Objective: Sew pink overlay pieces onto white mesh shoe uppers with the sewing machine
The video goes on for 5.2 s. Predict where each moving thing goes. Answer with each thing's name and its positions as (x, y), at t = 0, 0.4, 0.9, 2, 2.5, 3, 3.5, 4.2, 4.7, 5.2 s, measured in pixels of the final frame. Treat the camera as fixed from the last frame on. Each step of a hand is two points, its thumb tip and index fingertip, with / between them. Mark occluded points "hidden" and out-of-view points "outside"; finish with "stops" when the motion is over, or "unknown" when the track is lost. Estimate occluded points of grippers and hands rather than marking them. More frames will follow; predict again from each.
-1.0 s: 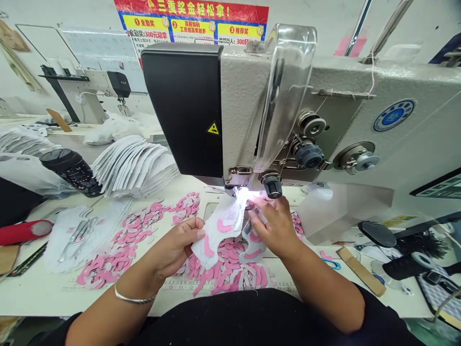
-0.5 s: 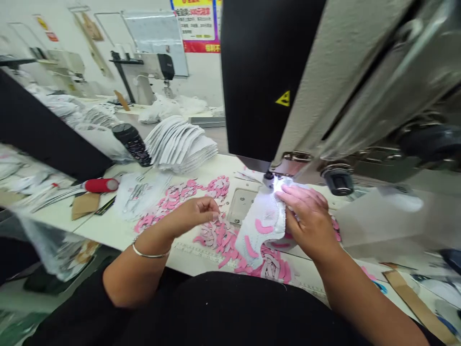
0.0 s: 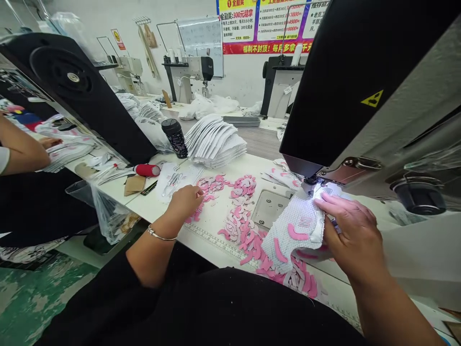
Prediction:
white mesh shoe upper with pink overlays: (299, 223) (298, 222) (298, 222) (310, 219) (304, 222) (304, 223) (302, 226) (302, 222) stops
small curved pink overlay piece: hidden (211, 197) (223, 199) (302, 202) (309, 200) (314, 202) (311, 206) (316, 201) stops
left hand: (201, 199)/(202, 198) (209, 200)/(208, 202) (220, 202)/(219, 204) (303, 206)/(296, 202) (312, 197)/(302, 195) (314, 199)/(303, 200) (315, 203)/(302, 193) (322, 194)/(308, 189) (321, 198)/(313, 189) (320, 196)/(306, 189)
right hand: (324, 213)/(316, 202) (324, 213)/(316, 202) (326, 213)/(315, 200) (340, 222)/(334, 212) (325, 218)/(319, 211) (326, 217)/(318, 206) (325, 221)/(316, 211) (327, 213)/(317, 206) (325, 212)/(316, 205) (326, 210)/(315, 202)

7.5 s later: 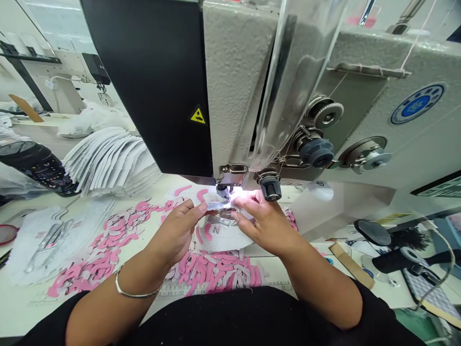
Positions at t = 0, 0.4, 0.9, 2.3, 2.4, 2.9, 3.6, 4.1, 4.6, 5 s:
white mesh shoe upper with pink overlays: (215, 219) (217, 224) (217, 224) (221, 224) (222, 225) (228, 226) (229, 234) (227, 235) (223, 237) (222, 234)
small curved pink overlay piece: hidden hidden hidden hidden (270, 216) (269, 199) (237, 215) (232, 217) (231, 214) (233, 211)
left hand: (207, 203)/(212, 204) (211, 192)/(213, 200) (209, 202)/(211, 206) (216, 219)/(205, 226) (216, 217)/(208, 226) (223, 226)/(222, 219) (228, 228)/(228, 220) (232, 218)/(229, 226) (230, 211)/(222, 222) (230, 209)/(222, 219)
right hand: (235, 215)/(231, 201) (236, 222)/(233, 204) (241, 219)/(233, 207) (267, 217)/(270, 214) (267, 218)/(270, 215) (268, 203)/(267, 204) (244, 210)/(243, 209) (240, 211)/(240, 211) (244, 212)/(239, 211) (257, 212)/(244, 206)

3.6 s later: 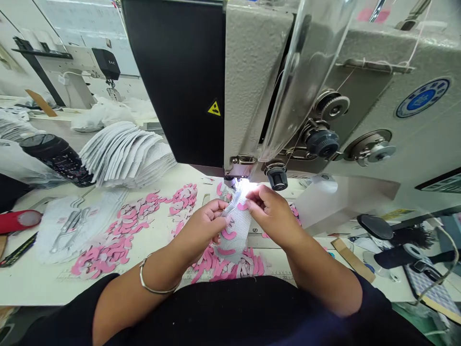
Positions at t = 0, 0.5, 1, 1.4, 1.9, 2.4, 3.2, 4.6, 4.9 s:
white mesh shoe upper with pink overlays: (235, 223) (233, 224) (229, 225) (229, 222) (227, 223) (218, 218) (225, 209) (239, 195) (238, 195)
small curved pink overlay piece: (243, 206) (238, 208) (237, 204) (239, 202) (238, 201) (235, 197) (237, 193) hidden hidden
left hand: (234, 217)/(234, 211) (238, 208)/(235, 216) (237, 202)/(228, 212) (237, 200)/(228, 209) (237, 199)/(235, 203) (239, 195)/(236, 197) (238, 192)/(234, 192) (235, 206)/(242, 194) (232, 205)/(242, 197)
right hand: (249, 201)/(248, 201) (246, 202)/(245, 202) (249, 203)/(245, 202) (262, 204)/(250, 198) (245, 199)/(243, 197) (246, 214)/(237, 200) (249, 205)/(238, 197) (250, 202)/(245, 192) (250, 203)/(243, 194)

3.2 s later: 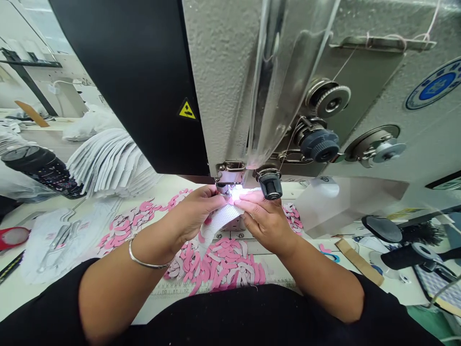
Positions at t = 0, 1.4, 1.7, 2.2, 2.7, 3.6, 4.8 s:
white mesh shoe upper with pink overlays: (220, 217) (234, 202) (233, 202) (234, 202) (233, 203) (235, 205) hidden
white mesh shoe upper with grey print: (61, 240) (61, 240) (61, 240) (61, 240) (61, 240) (61, 240) (53, 237)
left hand: (232, 199)/(229, 198) (231, 214)/(237, 201) (227, 213)/(237, 204) (224, 210)/(233, 203) (221, 211)/(230, 202) (218, 210)/(225, 201) (87, 196)/(77, 206)

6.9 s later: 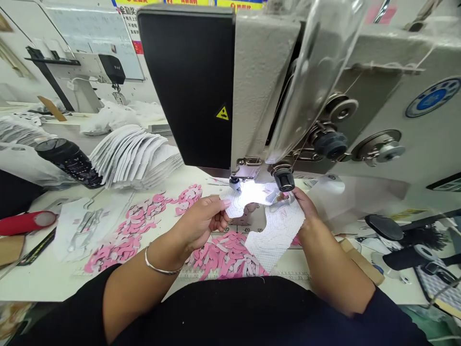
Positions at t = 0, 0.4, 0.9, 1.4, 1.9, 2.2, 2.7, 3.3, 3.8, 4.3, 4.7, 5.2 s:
white mesh shoe upper with grey print: (268, 211) (267, 204) (268, 202) (262, 204) (262, 204) (257, 198) (253, 198) stops
small curved pink overlay piece: hidden hidden (202, 231) (223, 236) (228, 219) (233, 201) (237, 201) (237, 205) (238, 204) (239, 203) (239, 201) (241, 197)
left hand: (230, 200)/(227, 212) (200, 229)/(198, 231) (202, 235)/(202, 235) (216, 238)/(221, 244) (227, 226)/(224, 226) (232, 199)/(227, 202) (236, 200)/(229, 203) (237, 206)/(230, 209) (241, 202)/(229, 202) (239, 202)/(234, 201) (241, 201)/(231, 199) (244, 195)/(238, 188)
right hand: (287, 185)/(283, 192) (301, 198)/(299, 206) (295, 212)/(298, 218) (270, 246)/(267, 253) (232, 234)/(238, 240) (250, 211)/(248, 205) (247, 211)/(244, 207) (247, 217)/(239, 217) (249, 216)/(241, 216) (249, 214)/(240, 215) (251, 212)/(241, 213) (252, 207)/(244, 208)

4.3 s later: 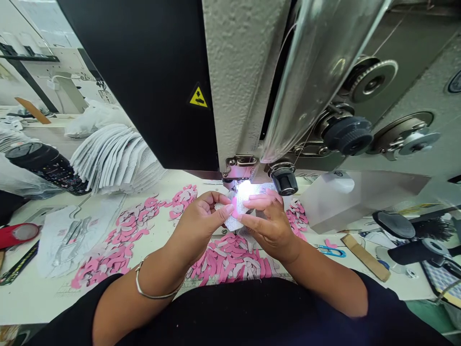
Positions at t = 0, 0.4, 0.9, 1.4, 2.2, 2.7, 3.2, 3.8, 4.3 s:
white mesh shoe upper with grey print: (249, 200) (248, 199) (246, 199) (247, 200) (250, 205) (274, 205) (275, 210) (268, 211) (254, 215)
left hand: (234, 206)/(229, 204) (237, 204)/(226, 202) (240, 197)/(234, 190) (239, 198)/(233, 194) (240, 196)/(232, 189) (232, 194)/(227, 196) (234, 194)/(227, 197) (225, 198)/(224, 198) (234, 225)/(230, 232)
right hand: (247, 218)/(237, 220) (249, 215)/(238, 218) (249, 209)/(240, 212) (250, 207)/(240, 210) (249, 204)/(239, 204) (245, 209)/(237, 197) (245, 213)/(237, 197) (248, 208)/(240, 198) (253, 210)/(245, 200)

